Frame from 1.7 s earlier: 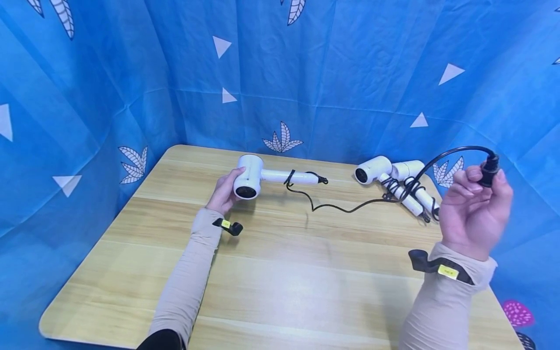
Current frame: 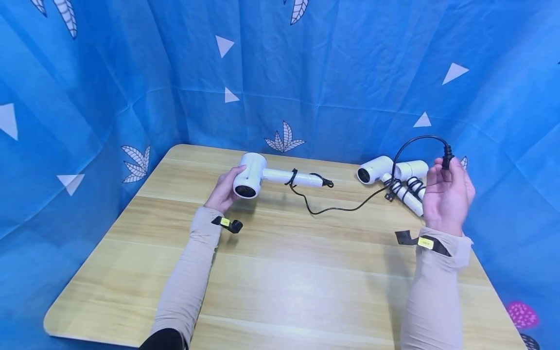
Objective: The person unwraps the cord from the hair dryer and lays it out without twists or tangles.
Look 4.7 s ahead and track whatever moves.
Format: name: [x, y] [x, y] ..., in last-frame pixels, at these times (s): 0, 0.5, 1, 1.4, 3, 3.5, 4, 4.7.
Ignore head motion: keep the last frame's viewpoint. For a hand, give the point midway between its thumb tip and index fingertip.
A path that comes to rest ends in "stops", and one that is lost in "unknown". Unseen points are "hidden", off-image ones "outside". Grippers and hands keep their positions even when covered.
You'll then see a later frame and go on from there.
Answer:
white hair dryer with black cord: [266, 175] [266, 177] [267, 181] [268, 185] [258, 174] [254, 171] [256, 169] [262, 165]
left hand: [242, 168] [242, 170] [244, 174] [245, 177] [234, 170] [230, 169] [232, 166] [235, 160]
right hand: [452, 158] [442, 141] [450, 116] [475, 97] unknown

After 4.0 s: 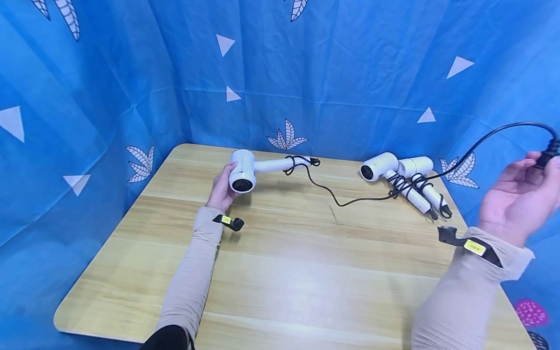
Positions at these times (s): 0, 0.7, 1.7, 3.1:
white hair dryer with black cord: [258, 167] [263, 163] [266, 166] [268, 181]
left hand: [234, 165] [237, 159] [241, 159] [244, 173]
right hand: [552, 158] [504, 157] [461, 151] [509, 90]

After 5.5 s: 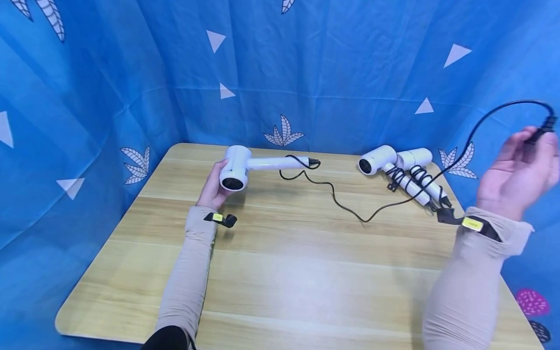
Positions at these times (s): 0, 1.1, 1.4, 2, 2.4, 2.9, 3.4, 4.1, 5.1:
white hair dryer with black cord: [251, 164] [263, 172] [264, 172] [267, 178] [265, 182] [256, 180] [243, 176] [235, 177] [228, 175]
left hand: [226, 161] [237, 163] [238, 164] [241, 167] [240, 172] [232, 172] [219, 170] [211, 171] [211, 172]
right hand: [538, 132] [372, 165] [343, 180] [323, 191] [332, 185] [353, 173] [373, 183] [386, 207] [461, 227]

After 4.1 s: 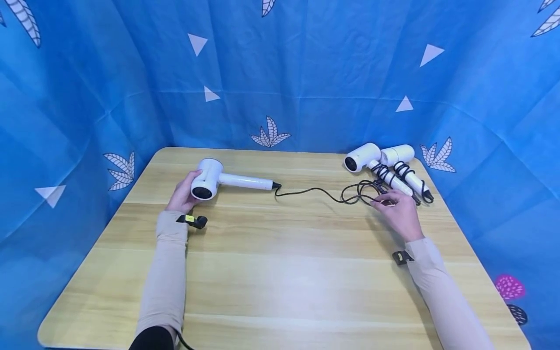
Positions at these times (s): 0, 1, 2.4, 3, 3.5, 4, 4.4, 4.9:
left hand: [198, 173] [198, 174] [197, 154] [271, 140] [316, 153] [331, 158] [336, 156] [341, 158]
right hand: [371, 203] [442, 219] [467, 243] [431, 189] [420, 193] [420, 196] [418, 198] [416, 198]

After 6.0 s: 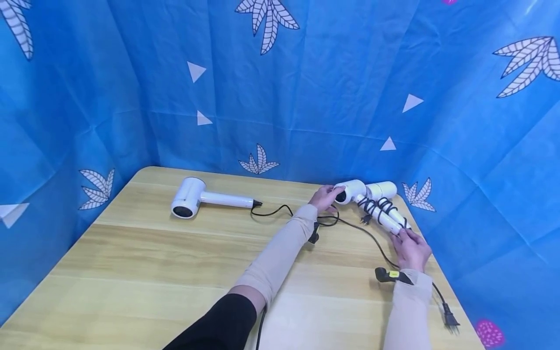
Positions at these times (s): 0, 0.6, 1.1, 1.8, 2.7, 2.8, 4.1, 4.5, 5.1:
white hair dryer with black cord: [362, 201] [356, 195] [346, 190] [298, 196] [261, 207] [261, 206] [268, 214] [269, 216] [268, 218]
left hand: [338, 188] [332, 182] [315, 178] [268, 189] [238, 198] [238, 197] [244, 201] [245, 205] [245, 206]
right hand: [399, 229] [397, 221] [393, 210] [352, 203] [323, 203] [326, 202] unknown

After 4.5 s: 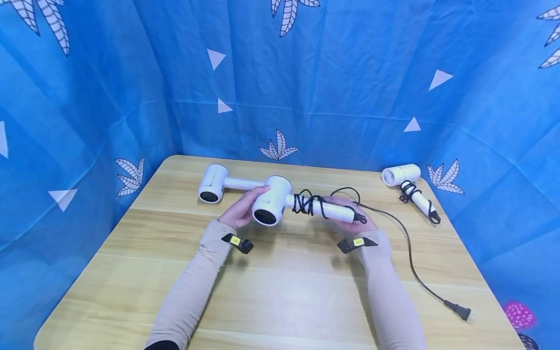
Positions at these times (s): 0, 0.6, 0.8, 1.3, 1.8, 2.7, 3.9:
white hair dryer with black cord: [291, 201] [290, 203] [289, 203] [288, 202] [287, 201] [280, 193] [273, 184]
left hand: [266, 191] [267, 191] [267, 192] [265, 191] [264, 191] [257, 185] [248, 180]

